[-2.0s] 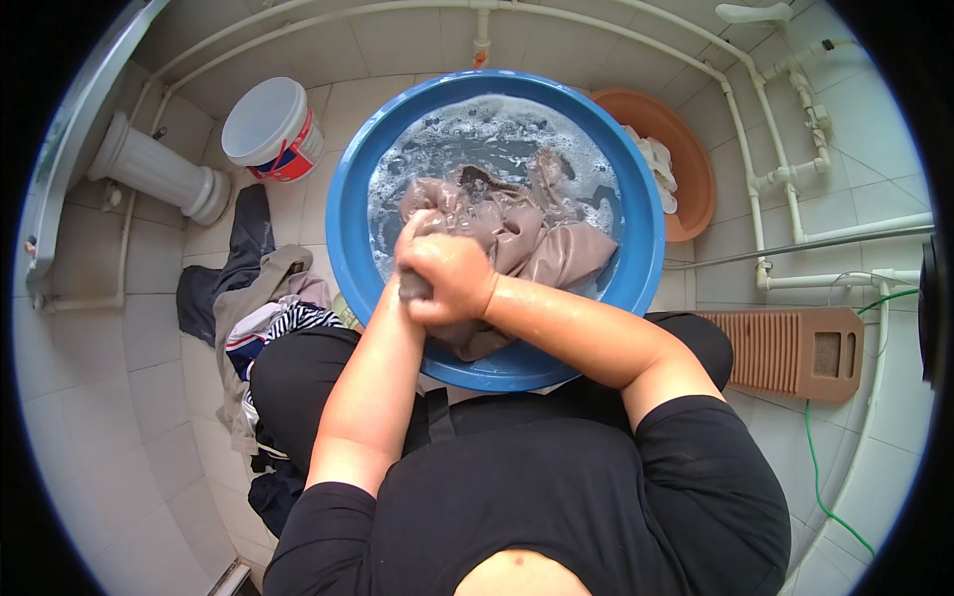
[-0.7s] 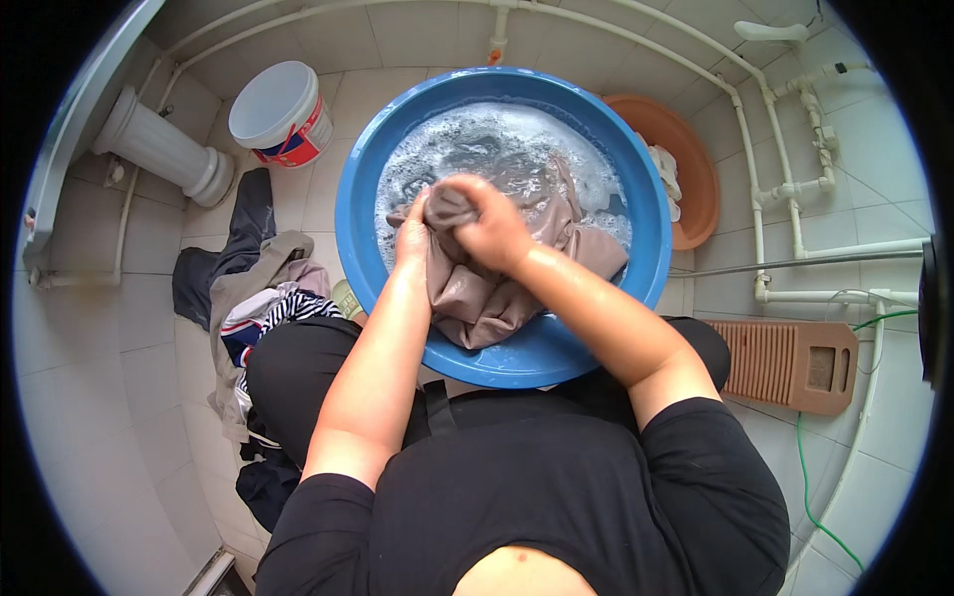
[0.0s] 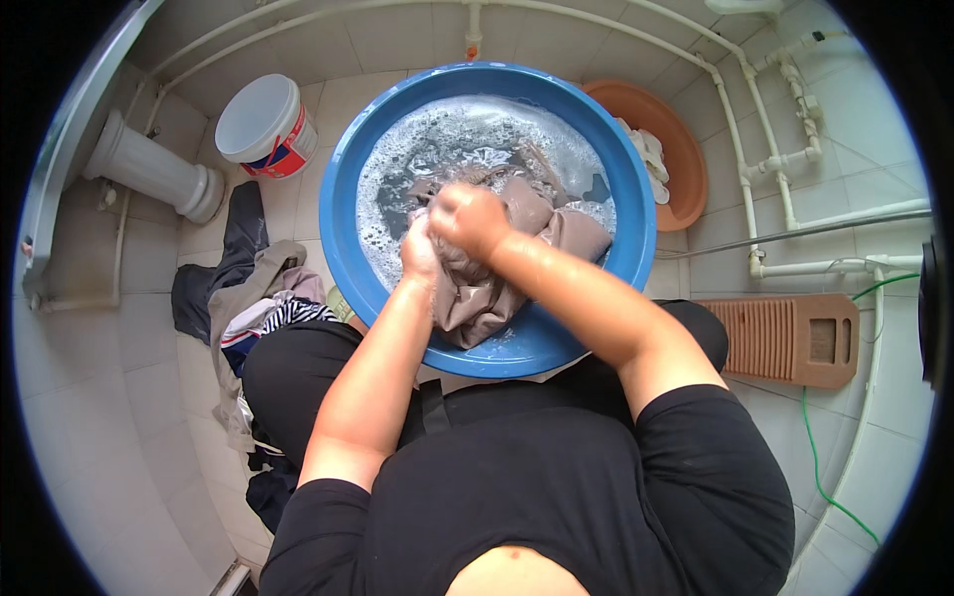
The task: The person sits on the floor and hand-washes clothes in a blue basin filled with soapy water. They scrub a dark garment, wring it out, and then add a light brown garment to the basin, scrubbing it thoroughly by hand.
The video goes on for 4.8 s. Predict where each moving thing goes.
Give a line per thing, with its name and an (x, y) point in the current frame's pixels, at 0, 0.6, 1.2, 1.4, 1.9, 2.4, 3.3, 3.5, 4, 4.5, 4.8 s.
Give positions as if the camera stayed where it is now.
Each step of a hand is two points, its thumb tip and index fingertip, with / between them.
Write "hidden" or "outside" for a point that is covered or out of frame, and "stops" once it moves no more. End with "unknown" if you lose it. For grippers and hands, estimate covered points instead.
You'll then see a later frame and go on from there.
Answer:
light brown garment: (499, 261) (468, 249) (522, 234) (516, 231) (508, 240) (494, 268) (486, 229) (480, 246) (470, 251) (492, 262) (483, 256)
left hand: (424, 210)/(445, 202) (373, 196)/(412, 180) (431, 219)/(453, 216) (428, 210)/(452, 209) (476, 247)/(468, 233) (476, 218)/(494, 211) (421, 190)/(437, 183) (453, 192)/(414, 169) (426, 181)/(426, 170) (433, 198)/(451, 201) (435, 191)/(456, 185)
right hand: (432, 215)/(440, 208) (476, 184)/(482, 173) (421, 236)/(433, 243) (422, 251)/(436, 251) (559, 209)/(552, 170) (546, 253)/(523, 227) (517, 146)/(524, 125) (472, 199)/(461, 163) (464, 196)/(457, 192) (444, 206)/(455, 215) (446, 196)/(458, 192)

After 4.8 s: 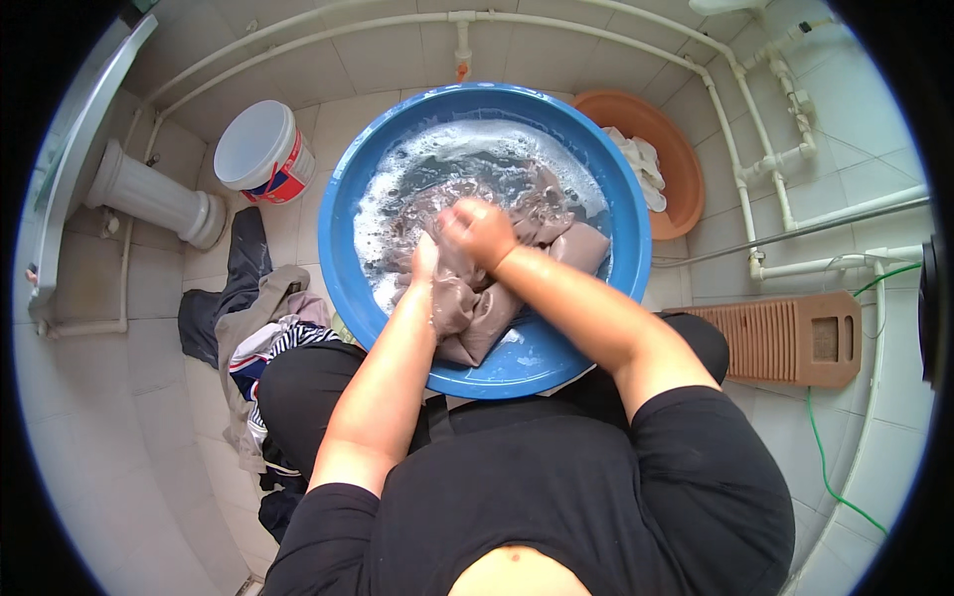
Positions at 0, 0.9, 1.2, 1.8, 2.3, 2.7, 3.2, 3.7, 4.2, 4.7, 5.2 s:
light brown garment: (484, 277) (519, 249) (512, 250) (483, 254) (513, 255) (491, 285) (483, 262) (484, 268) (509, 272) (493, 263) (520, 257)
left hand: (436, 214)/(456, 207) (447, 225)/(462, 226) (432, 232)/(454, 231) (414, 220)/(409, 223) (439, 228)/(444, 218) (477, 270)/(464, 236) (399, 201)/(429, 197) (422, 214)/(443, 201) (446, 231)/(465, 229) (451, 217)/(475, 218) (418, 220)/(454, 219)
right hand: (446, 219)/(458, 215) (432, 269)/(445, 262) (423, 281)/(437, 280) (511, 214)/(534, 200) (427, 295)/(433, 274) (475, 238)/(491, 230) (519, 217)/(515, 204) (498, 220)/(490, 202) (454, 237)/(462, 244) (496, 189)/(514, 193) (439, 256)/(458, 252)

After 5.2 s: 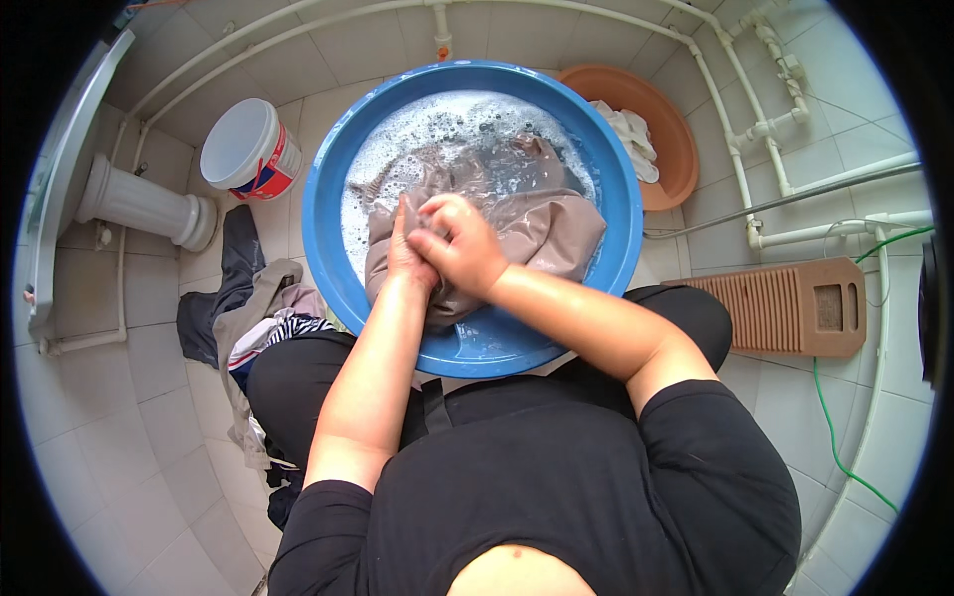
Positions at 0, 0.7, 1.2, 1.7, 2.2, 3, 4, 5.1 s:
light brown garment: (507, 231) (512, 229) (481, 233) (516, 230) (484, 227) (509, 235) (475, 240) (502, 227)
left hand: (400, 201)/(438, 198) (427, 211)/(451, 207) (429, 212)/(438, 208) (430, 215)/(449, 215) (442, 201)/(442, 195) (434, 208)/(451, 205) (426, 203)/(427, 204) (441, 214)/(463, 218)
right hand: (421, 234)/(440, 230) (429, 223)/(444, 225) (485, 185)/(493, 175) (438, 222)/(448, 227) (487, 159)/(504, 164) (442, 201)/(449, 214) (491, 177)/(510, 172) (445, 224)/(457, 237)

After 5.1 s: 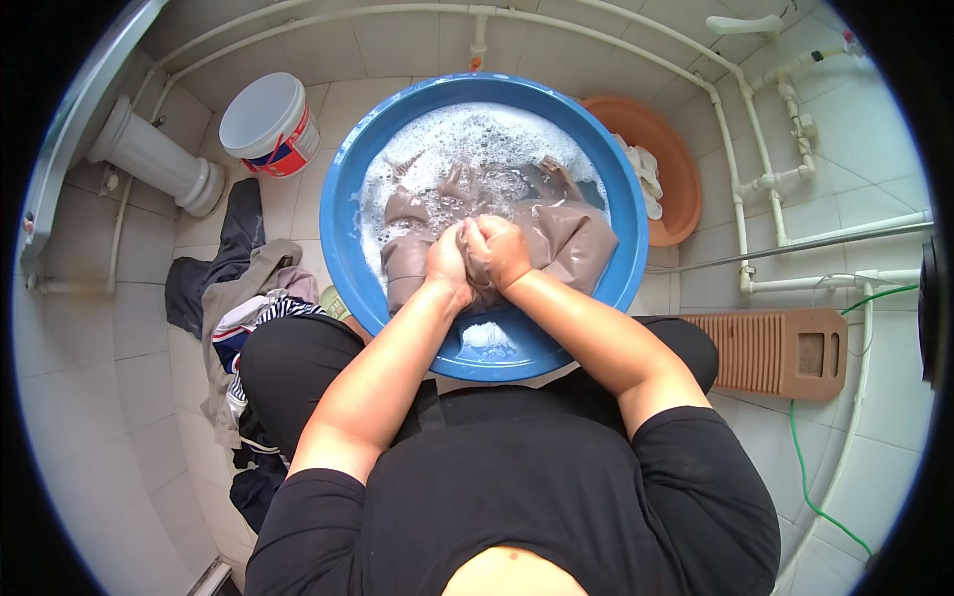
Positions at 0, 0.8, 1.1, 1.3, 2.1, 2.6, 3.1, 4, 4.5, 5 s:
light brown garment: (514, 238) (481, 238) (518, 233) (516, 234) (487, 237) (502, 239) (502, 235) (498, 266) (538, 220) (481, 232)
left hand: (456, 217)/(476, 225) (447, 215)/(442, 206) (436, 196)/(460, 213) (442, 211)/(463, 221) (432, 203)/(429, 199) (433, 206)/(461, 213) (439, 221)/(464, 224) (457, 278)/(436, 244) (463, 264)/(473, 248) (423, 215)/(426, 205)
right hand: (462, 227)/(470, 242) (516, 198)/(534, 191) (439, 252)/(449, 248) (429, 274)/(441, 270) (510, 217)/(526, 208) (429, 287)/(440, 282) (428, 265)/(441, 265) (538, 274)/(529, 257) (631, 158)/(610, 144) (474, 208)/(484, 175)

